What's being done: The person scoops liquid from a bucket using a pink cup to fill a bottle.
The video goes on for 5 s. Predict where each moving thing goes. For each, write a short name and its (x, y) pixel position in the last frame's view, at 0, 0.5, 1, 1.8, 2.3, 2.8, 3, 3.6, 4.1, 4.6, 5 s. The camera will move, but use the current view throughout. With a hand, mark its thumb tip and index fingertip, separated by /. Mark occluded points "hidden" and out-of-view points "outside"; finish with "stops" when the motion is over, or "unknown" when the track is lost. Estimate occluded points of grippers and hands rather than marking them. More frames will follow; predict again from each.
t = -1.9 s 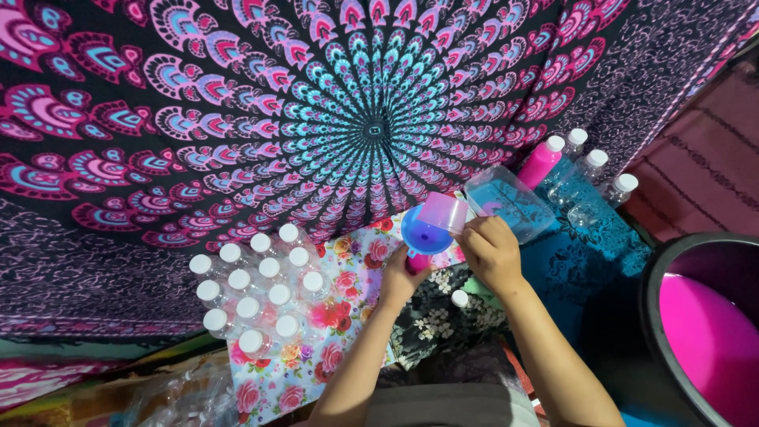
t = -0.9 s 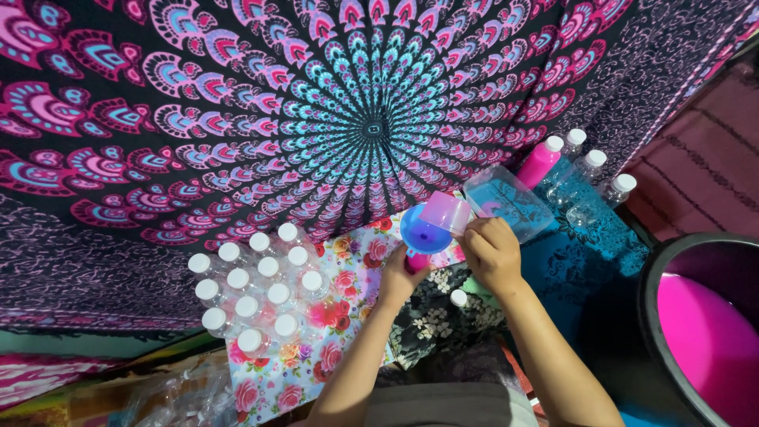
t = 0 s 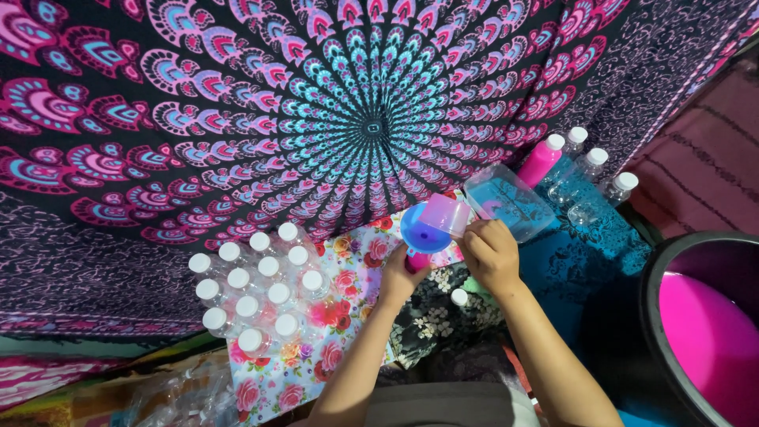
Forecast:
translucent pink measuring cup: (446, 213) (446, 212) (462, 203) (477, 205) (457, 208) (444, 214) (444, 213) (445, 210) (442, 211) (441, 213) (438, 216)
right hand: (462, 231)/(467, 243) (460, 229)/(466, 243) (477, 207)/(475, 231) (487, 214)/(490, 235) (471, 226)/(473, 236) (465, 228)/(465, 241) stops

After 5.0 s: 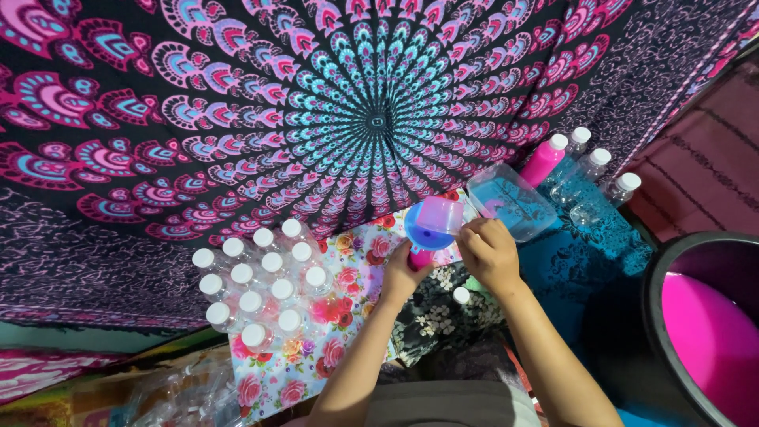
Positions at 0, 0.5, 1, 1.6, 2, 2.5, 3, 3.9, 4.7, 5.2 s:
translucent pink measuring cup: (440, 215) (442, 213) (440, 213) (438, 218) (438, 217) (440, 213) (439, 218) (451, 201) stops

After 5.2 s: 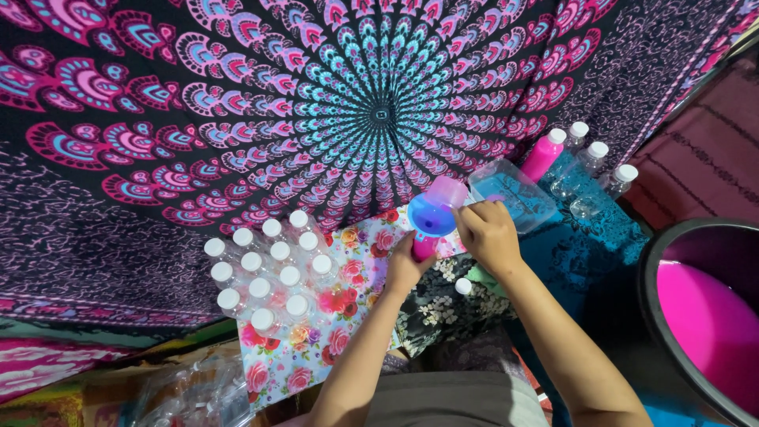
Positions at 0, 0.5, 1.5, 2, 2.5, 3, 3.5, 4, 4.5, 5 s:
translucent pink measuring cup: (447, 193) (443, 198) (438, 207) (437, 209) (437, 209) (435, 212) (438, 210) (439, 208) (450, 187) (453, 189)
right hand: (462, 210)/(467, 224) (461, 214)/(463, 225) (461, 220)/(459, 227) (460, 220)/(458, 229) (459, 224)/(458, 232) (454, 226)/(454, 234) (456, 224)/(457, 232) (459, 222)/(458, 231) (465, 202)/(471, 216) (466, 199)/(468, 211)

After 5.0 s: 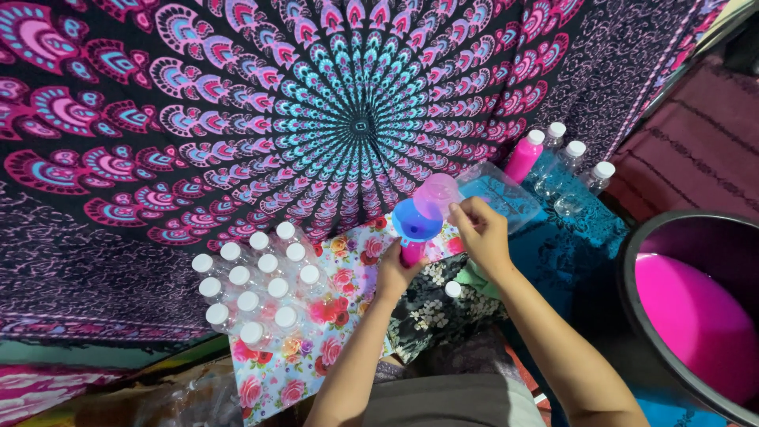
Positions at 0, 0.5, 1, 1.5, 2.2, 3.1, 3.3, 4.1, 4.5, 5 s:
translucent pink measuring cup: (436, 197) (486, 169) (598, 168) (637, 188) (625, 189) (623, 280) (630, 287) (685, 275) (738, 287) (724, 289)
left hand: (431, 259)/(410, 236) (411, 257)/(391, 245) (369, 252)/(346, 245) (363, 251)/(338, 239) (356, 255)/(332, 244) (403, 277)/(380, 267) (406, 276)/(386, 269) (398, 277)/(380, 268) (406, 276)/(384, 258) (407, 275)/(386, 256)
right hand: (449, 206)/(453, 217) (508, 178)/(511, 190) (621, 177)/(625, 191) (657, 194)/(661, 205) (646, 194)/(649, 205) (641, 283)/(640, 280) (641, 297)/(643, 298) (713, 283)/(735, 297) outside outside

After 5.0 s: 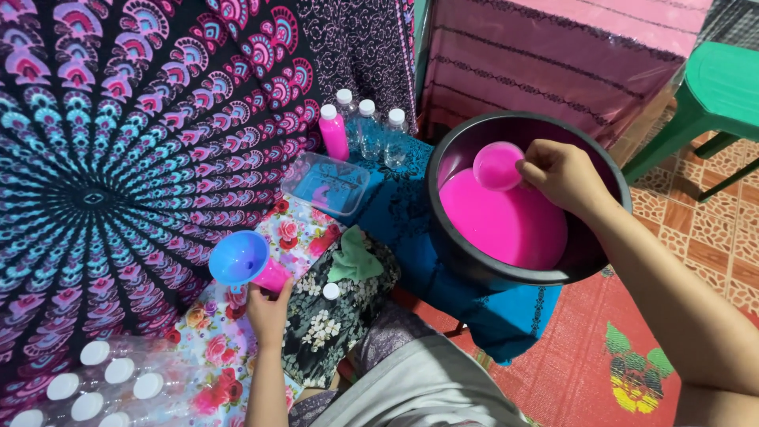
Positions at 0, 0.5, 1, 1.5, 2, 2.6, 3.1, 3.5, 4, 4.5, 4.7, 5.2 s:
translucent pink measuring cup: (499, 166) (501, 160) (506, 149) (500, 155) (494, 164) (482, 178) (479, 183) (478, 184) (482, 176) stops
right hand: (527, 166)/(524, 171) (528, 159)/(531, 166) (530, 145)/(540, 162) (521, 153)/(527, 166) (516, 166)/(520, 168) (502, 179)/(505, 180) (501, 179)/(503, 186) (497, 176)/(499, 188) (503, 170)/(503, 182) (501, 176)/(502, 183) (504, 175)/(504, 183) (507, 178)/(506, 183)

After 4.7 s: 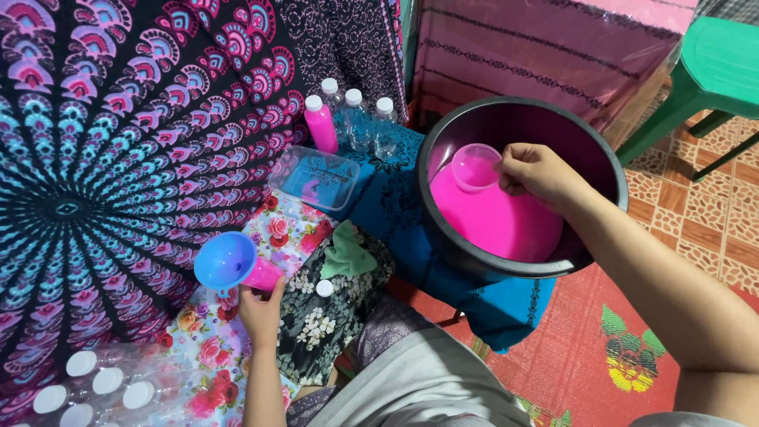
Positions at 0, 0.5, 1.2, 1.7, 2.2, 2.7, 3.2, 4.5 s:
translucent pink measuring cup: (477, 167) (476, 171) (488, 149) (468, 173) (464, 164) (475, 154) (480, 151) (480, 162)
right hand: (498, 165)/(498, 173) (501, 169)/(500, 173) (508, 153)/(516, 157) (488, 173)/(495, 179) (488, 163)/(493, 167) (501, 155)/(502, 159) (504, 155)/(519, 157) (503, 164)/(513, 169)

